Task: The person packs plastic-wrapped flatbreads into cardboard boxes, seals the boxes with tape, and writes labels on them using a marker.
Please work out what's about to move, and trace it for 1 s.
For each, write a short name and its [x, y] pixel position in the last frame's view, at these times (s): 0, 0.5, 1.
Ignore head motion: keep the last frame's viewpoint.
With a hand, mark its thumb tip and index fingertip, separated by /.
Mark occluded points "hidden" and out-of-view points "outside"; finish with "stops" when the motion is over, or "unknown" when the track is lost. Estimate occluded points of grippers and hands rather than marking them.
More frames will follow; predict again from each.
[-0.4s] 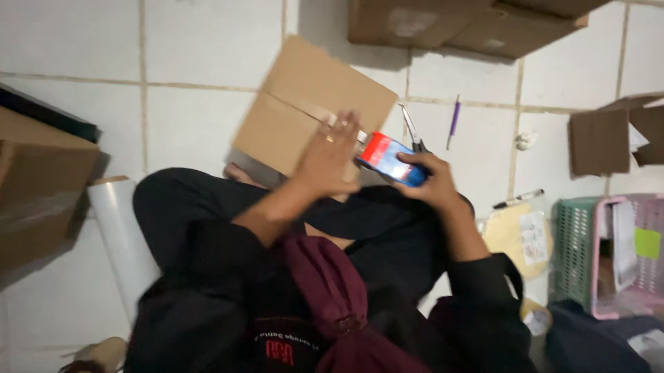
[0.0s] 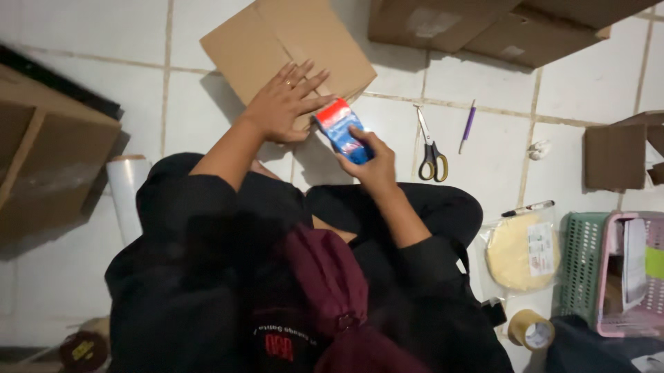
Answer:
blue and red tape dispenser: [343, 132] [381, 176] [343, 131]
left hand: [306, 133]/[334, 93] [316, 130]/[347, 104] [305, 131]/[334, 113]
right hand: [340, 159]/[353, 132] [377, 196]/[388, 174] [339, 150]/[348, 130]

